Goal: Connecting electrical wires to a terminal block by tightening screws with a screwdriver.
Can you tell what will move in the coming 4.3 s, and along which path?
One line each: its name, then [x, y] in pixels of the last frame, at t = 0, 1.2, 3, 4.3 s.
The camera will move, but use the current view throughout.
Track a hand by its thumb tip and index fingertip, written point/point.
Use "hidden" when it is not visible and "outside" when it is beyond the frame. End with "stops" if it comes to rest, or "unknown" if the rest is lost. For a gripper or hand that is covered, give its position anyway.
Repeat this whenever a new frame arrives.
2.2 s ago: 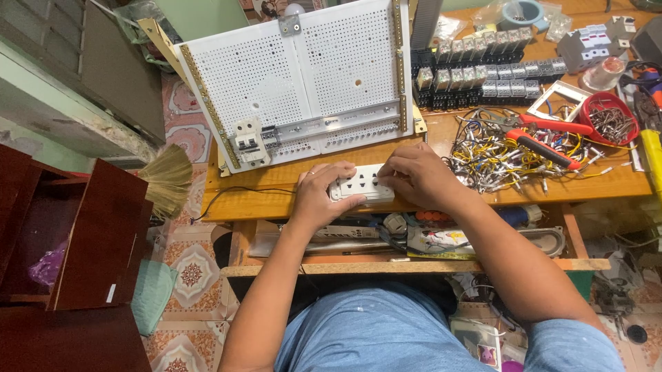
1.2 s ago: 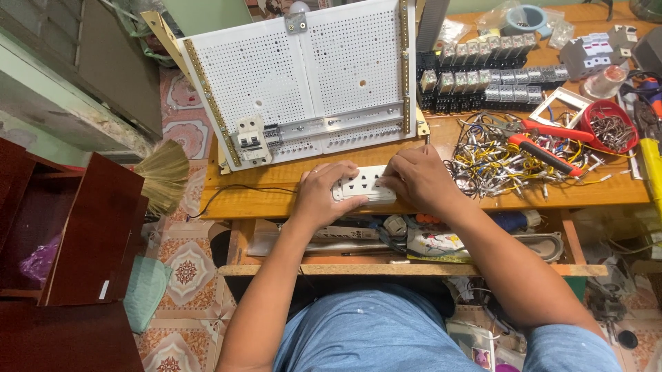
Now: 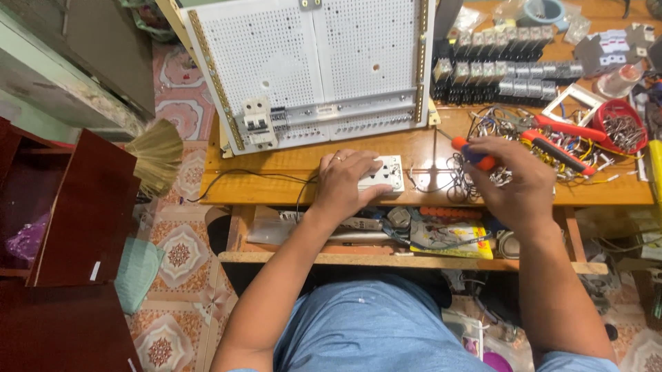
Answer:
orange and blue screwdriver: [465, 149] [441, 152] [645, 216] [409, 240]
left hand: [390, 191]/[382, 167] [389, 189]/[394, 165] [350, 220]/[355, 215] [358, 214]/[351, 209]
right hand: [464, 165]/[471, 149] [449, 161]/[467, 135] outside/[649, 212] [418, 253]/[441, 250]

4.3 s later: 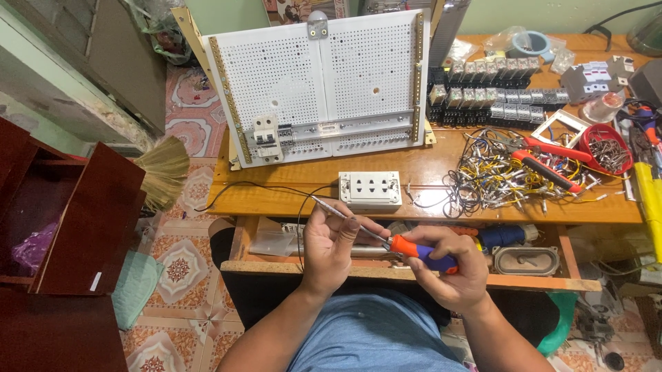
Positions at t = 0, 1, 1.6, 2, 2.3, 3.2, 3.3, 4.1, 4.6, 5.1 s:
orange and blue screwdriver: [405, 247] [409, 255] [432, 253] [518, 160] [446, 136] [426, 152] [427, 151] [407, 148] stops
left hand: [358, 220]/[352, 216] [390, 242]/[389, 244] [404, 243]/[398, 246] [401, 195]/[384, 173] [396, 198]/[383, 180] [394, 206]/[383, 182] [394, 205]/[383, 182] stops
right hand: [415, 260]/[436, 257] [408, 265]/[427, 266] [435, 270]/[446, 244] [499, 179]/[479, 162] [444, 143]/[432, 131] [423, 159]/[415, 147] [423, 160]/[415, 147] [400, 168]/[395, 159] stops

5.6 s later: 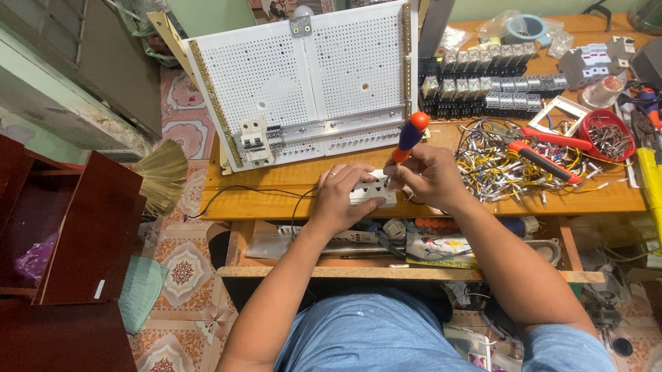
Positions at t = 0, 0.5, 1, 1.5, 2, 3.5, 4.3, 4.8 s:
orange and blue screwdriver: [404, 148] [402, 155] [398, 151] [393, 159] [398, 162] [405, 156] [396, 156] [395, 153]

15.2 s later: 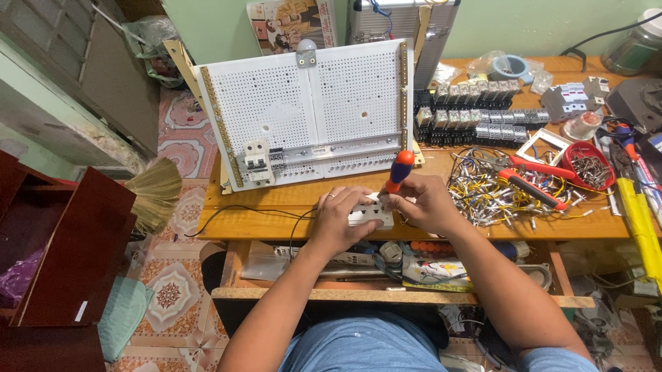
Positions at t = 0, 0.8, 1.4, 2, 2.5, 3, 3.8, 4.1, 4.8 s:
right hand: [382, 201]/[384, 193] [385, 198]/[387, 193] [384, 198]/[387, 193] [386, 196]/[384, 193] [383, 197]/[385, 195] [387, 194]/[386, 178] [407, 159]/[387, 194] [389, 170]/[379, 172] [392, 189]/[395, 170]

